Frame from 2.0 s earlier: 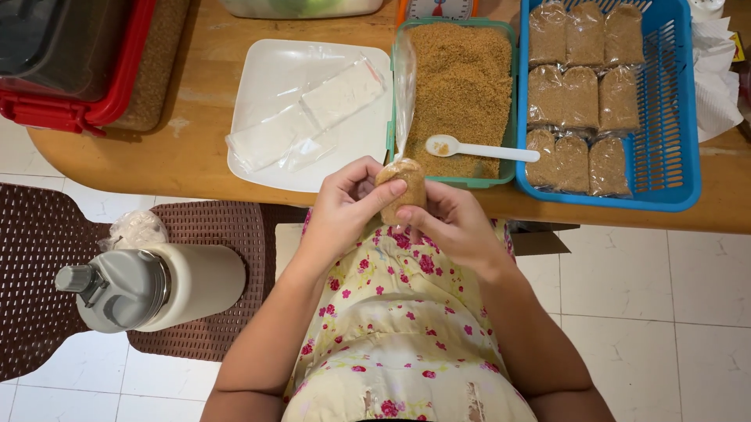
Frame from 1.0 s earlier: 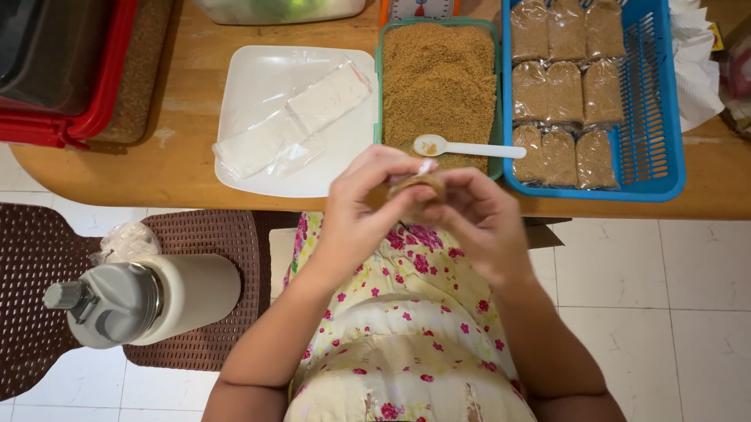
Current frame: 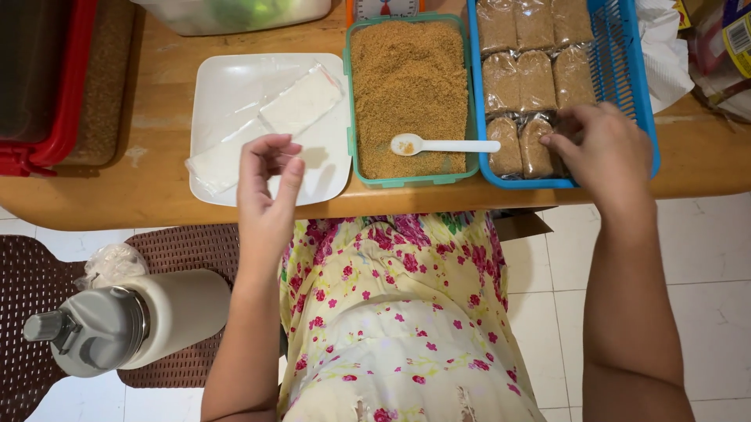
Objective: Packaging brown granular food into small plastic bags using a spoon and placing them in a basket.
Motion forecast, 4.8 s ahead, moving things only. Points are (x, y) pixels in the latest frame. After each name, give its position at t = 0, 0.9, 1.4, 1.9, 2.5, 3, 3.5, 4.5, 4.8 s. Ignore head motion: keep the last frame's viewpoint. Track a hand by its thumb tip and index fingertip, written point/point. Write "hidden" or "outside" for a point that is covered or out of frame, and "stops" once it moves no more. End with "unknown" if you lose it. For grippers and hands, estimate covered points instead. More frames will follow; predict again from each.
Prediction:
small clear plastic bag: (260, 167) (256, 160) (285, 169) (322, 195) (365, 222) (381, 218) (378, 208) (357, 138) (362, 134)
left hand: (296, 161)/(287, 141) (282, 153)/(277, 156) (245, 135)/(259, 136) (296, 163)/(288, 169) (349, 210)/(351, 212) (381, 216)/(378, 201) (387, 226)/(385, 192) (387, 148)/(358, 135) (365, 139)/(355, 143)
right hand: (543, 137)/(558, 121) (541, 135)/(551, 105) (333, 224)/(333, 162) (345, 193)/(342, 185) (385, 187)/(381, 203) (383, 182)/(372, 185) (397, 176)/(388, 175) (377, 123)/(372, 128) (377, 131)/(374, 136)

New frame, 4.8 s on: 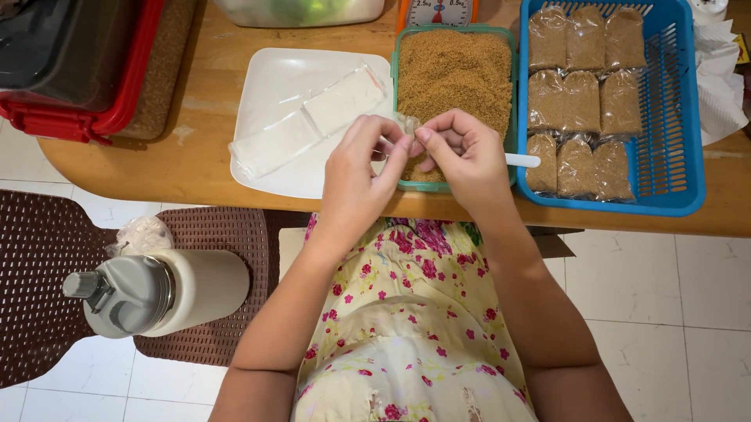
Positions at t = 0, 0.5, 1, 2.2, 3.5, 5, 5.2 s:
small clear plastic bag: (406, 134) (410, 132) (416, 113) (412, 117) (428, 124) (406, 120) (404, 117)
white plastic spoon: (512, 159) (512, 159) (481, 155) (463, 145) (495, 148) (448, 122) (466, 119)
left hand: (409, 138)/(399, 141) (410, 146)/(403, 142) (414, 123)/(410, 123) (410, 125)/(406, 123) (427, 134)/(429, 132) (394, 110)/(390, 111) (398, 112)/(394, 114)
right hand: (419, 132)/(415, 137) (433, 134)/(427, 143) (494, 165)/(502, 150) (461, 156)/(466, 144) (517, 159)/(511, 147) (446, 101)/(445, 121) (478, 117)/(480, 113)

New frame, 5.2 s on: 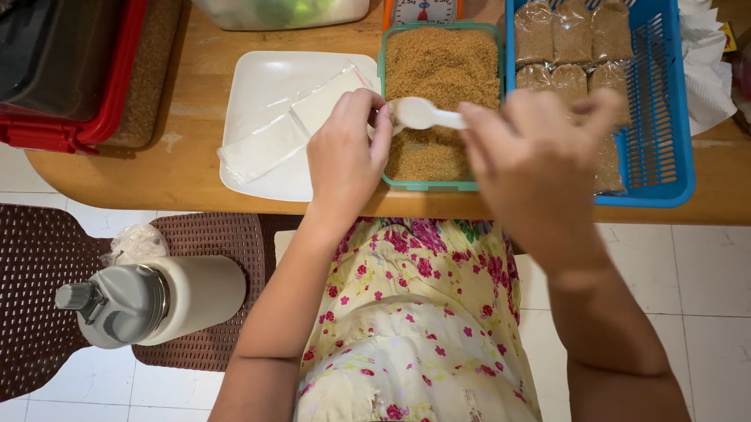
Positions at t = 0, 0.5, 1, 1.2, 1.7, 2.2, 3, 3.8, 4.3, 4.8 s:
small clear plastic bag: (391, 117) (404, 121) (409, 123) (413, 124) (414, 125) (413, 131) (407, 123) stops
white plastic spoon: (449, 118) (465, 150) (451, 163) (460, 162) (474, 145) (429, 140) (487, 152) (440, 159) (465, 159) (468, 144)
left hand: (384, 113)/(381, 115) (398, 119)/(398, 118) (403, 123)/(403, 120) (405, 124)/(407, 121) (414, 130)/(414, 129) (410, 127)/(408, 127) (399, 124)/(400, 127) (400, 122)/(400, 122) (402, 123)/(402, 122) (407, 128)/(409, 127)
right hand: (464, 116)/(466, 111) (472, 156)/(476, 150) (458, 168)/(456, 160) (477, 168)/(473, 158) (497, 155)/(493, 148) (439, 128)/(440, 138) (532, 126)/(521, 161) (443, 163)/(452, 159) (482, 168)/(478, 155) (484, 152)/(482, 144)

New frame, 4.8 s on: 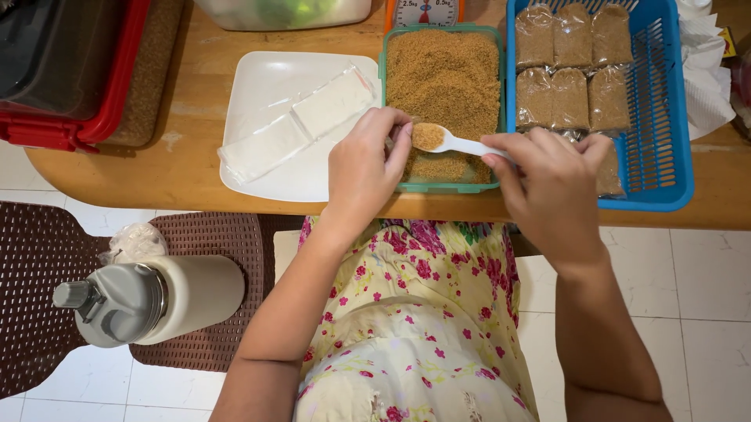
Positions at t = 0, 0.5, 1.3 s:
white plastic spoon: (467, 145) (424, 127) (451, 145)
left hand: (406, 129)/(408, 129) (391, 116)/(391, 116) (395, 118)/(393, 119)
right hand: (483, 153)/(481, 146) (421, 102)/(427, 127) (459, 152)/(466, 144)

